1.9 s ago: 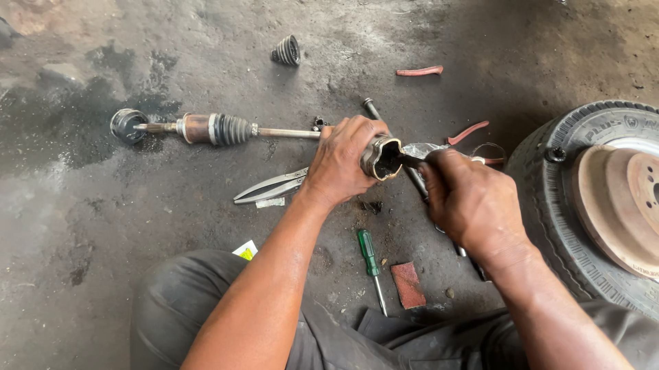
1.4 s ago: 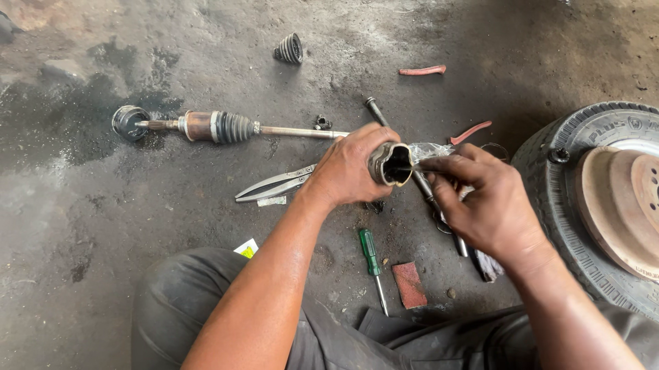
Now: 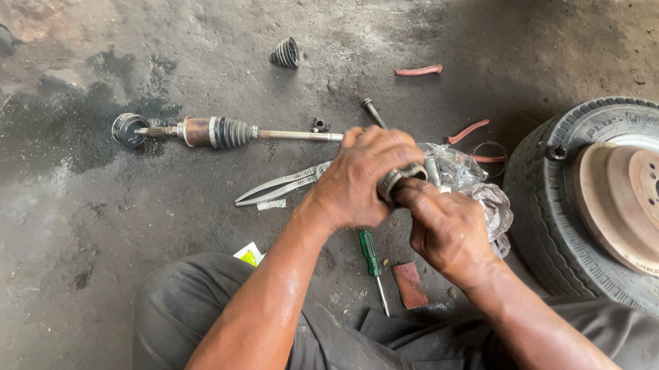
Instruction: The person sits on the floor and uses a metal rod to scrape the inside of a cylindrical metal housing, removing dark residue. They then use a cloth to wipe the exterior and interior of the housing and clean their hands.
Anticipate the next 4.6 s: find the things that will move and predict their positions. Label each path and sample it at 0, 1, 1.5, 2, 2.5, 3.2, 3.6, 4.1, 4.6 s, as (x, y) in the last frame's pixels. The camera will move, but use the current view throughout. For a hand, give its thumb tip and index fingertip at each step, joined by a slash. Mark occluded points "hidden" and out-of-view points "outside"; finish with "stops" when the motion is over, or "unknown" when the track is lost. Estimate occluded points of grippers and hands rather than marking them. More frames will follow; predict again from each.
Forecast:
cylindrical metal joint housing: (399, 181) (395, 174) (392, 160) (397, 171) (391, 165) (395, 173) (370, 142) (365, 137) (360, 129)
left hand: (393, 193)/(422, 156) (390, 188)/(413, 152) (397, 176)/(406, 133) (387, 179)/(418, 144) (401, 180)/(406, 138) (388, 180)/(416, 150) (383, 154)/(377, 116) (377, 155)/(369, 115) (374, 149)/(362, 106)
right hand: (420, 208)/(402, 194) (412, 200)/(397, 190) (411, 184)/(413, 161) (405, 183)/(409, 183) (407, 183)/(407, 168) (399, 188)/(402, 187) (419, 177)/(407, 164) (422, 163)/(415, 181) (401, 173)/(420, 191)

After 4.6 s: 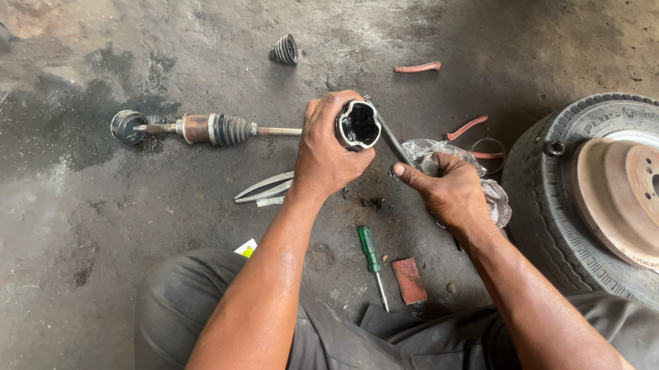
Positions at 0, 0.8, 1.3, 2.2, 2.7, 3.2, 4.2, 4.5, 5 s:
cylindrical metal joint housing: (357, 124) (351, 119) (376, 137) (380, 152) (387, 161) (382, 150) (386, 154) (391, 160) (392, 160)
flat metal scraper strip: (410, 170) (408, 175) (408, 180) (414, 169) (413, 163) (413, 155) (396, 178) (398, 181) (415, 172)
left hand: (371, 145)/(359, 102) (365, 139)/(350, 97) (407, 169)/(378, 110) (369, 161)/(392, 126) (365, 161)/(399, 137) (379, 150)/(391, 116) (388, 154)/(399, 125) (394, 158)/(407, 128) (404, 166)/(411, 133)
right hand: (398, 169)/(418, 187) (390, 190)/(392, 162) (378, 189)/(395, 138) (421, 185)/(411, 178) (410, 170)/(415, 163) (432, 167)/(431, 161) (427, 191)/(408, 180) (427, 184)/(409, 176) (420, 181)/(400, 175)

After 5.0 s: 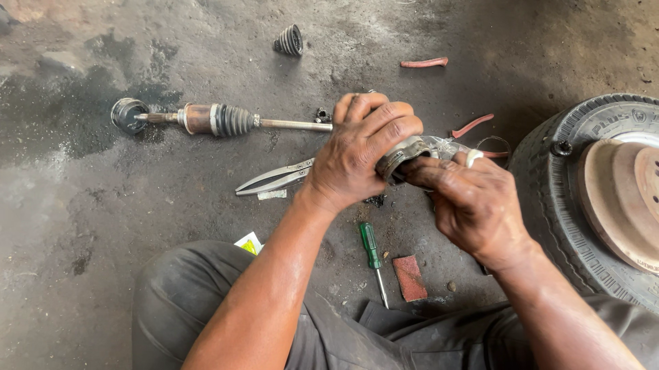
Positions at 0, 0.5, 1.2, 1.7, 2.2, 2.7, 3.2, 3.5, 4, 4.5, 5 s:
cylindrical metal joint housing: (403, 157) (401, 150) (404, 155) (400, 160) (400, 156) (399, 161) (383, 142) (392, 149) (401, 161) (405, 161) (400, 154)
flat metal scraper strip: (427, 170) (447, 160) hidden hidden (414, 167) (411, 163) (409, 160) (414, 161) (412, 165) (411, 168) (409, 172)
left hand: (414, 164)/(424, 130) (404, 151)/(413, 117) (404, 153)/(421, 121) (408, 173)/(417, 131) (390, 152)/(415, 125) (402, 166)/(415, 131) (392, 137)/(395, 108) (402, 148)/(402, 115) (409, 159)/(419, 130) (405, 157)/(423, 129) (396, 145)/(410, 119)
right hand: (431, 179)/(412, 172) (459, 168)/(456, 160) (421, 187)/(408, 164) (408, 187)/(410, 181) (422, 184)/(429, 180) (408, 181)/(408, 189) (429, 178)/(429, 184) (424, 174)/(438, 162) (408, 181)/(408, 170) (407, 173)/(400, 180) (422, 171)/(403, 156)

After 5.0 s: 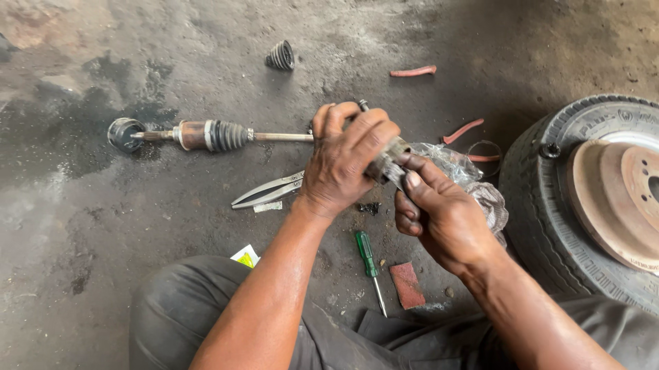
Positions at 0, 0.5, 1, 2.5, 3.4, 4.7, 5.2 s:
cylindrical metal joint housing: (387, 159) (334, 119) (338, 119) (344, 117) (385, 153) (326, 113) (358, 141)
flat metal scraper strip: (396, 176) (404, 171) (412, 171) (393, 175) (411, 157) (410, 166) (425, 169)
left hand: (383, 151)/(395, 125) (357, 119)/(328, 88) (359, 119)/(333, 89) (365, 121)/(337, 86) (397, 149)/(394, 118) (354, 131)/(316, 90) (388, 141)/(357, 101)
right hand: (409, 174)/(390, 161) (409, 184)/(395, 162) (403, 173)/(407, 183) (376, 191)/(386, 157) (423, 171)/(429, 160) (418, 168)/(403, 165) (404, 175)/(412, 177)

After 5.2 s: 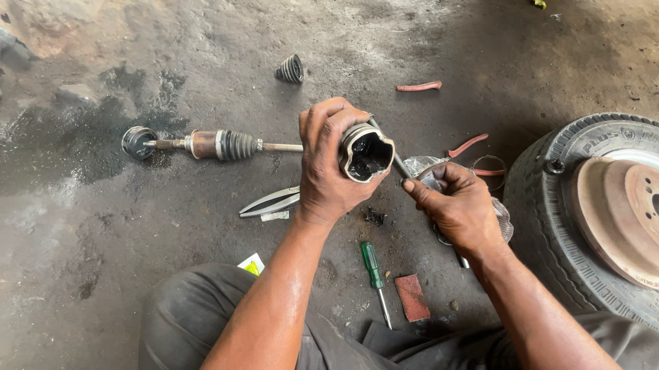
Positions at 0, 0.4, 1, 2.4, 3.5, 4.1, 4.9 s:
cylindrical metal joint housing: (366, 153) (370, 156) (356, 153) (377, 165) (359, 158) (347, 162) (387, 203)
flat metal scraper strip: (429, 181) (426, 181) (408, 188) (403, 177) (402, 263) stops
dirty white cloth rag: (501, 220) (501, 220) (501, 220) (501, 220) (561, 185) (415, 267) (425, 173)
left hand: (394, 153)/(366, 115) (396, 158)/(371, 117) (397, 155)/(350, 114) (376, 169)/(383, 133) (379, 157)/(364, 137) (335, 148)/(349, 139) (391, 179)/(393, 180)
right hand: (408, 186)/(417, 189) (415, 187)/(411, 184) (382, 195)/(398, 173) (404, 212)/(395, 203) (633, 170)/(627, 144) (418, 202)/(413, 194) (446, 159)/(460, 159)

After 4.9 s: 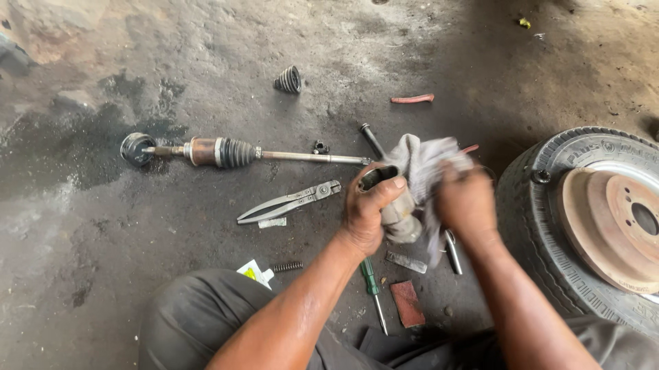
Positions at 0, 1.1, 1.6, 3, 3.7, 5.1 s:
cylindrical metal joint housing: (391, 202) (338, 173) (382, 203) (388, 211) stops
flat metal scraper strip: (407, 262) (407, 262) (438, 184) (423, 175) (427, 171) (422, 179)
dirty white cloth rag: (427, 173) (358, 135) (407, 161) (416, 209) stops
left hand: (395, 179)/(396, 180) (299, 123)/(354, 133) (375, 145)/(403, 177) (394, 154)/(406, 192) (395, 154)/(408, 185) (390, 150)/(409, 179)
right hand: (446, 160)/(458, 160) (404, 245)/(406, 224) (435, 188)/(447, 149) (407, 190)/(416, 156) (408, 188)/(415, 159) (419, 212)/(414, 194)

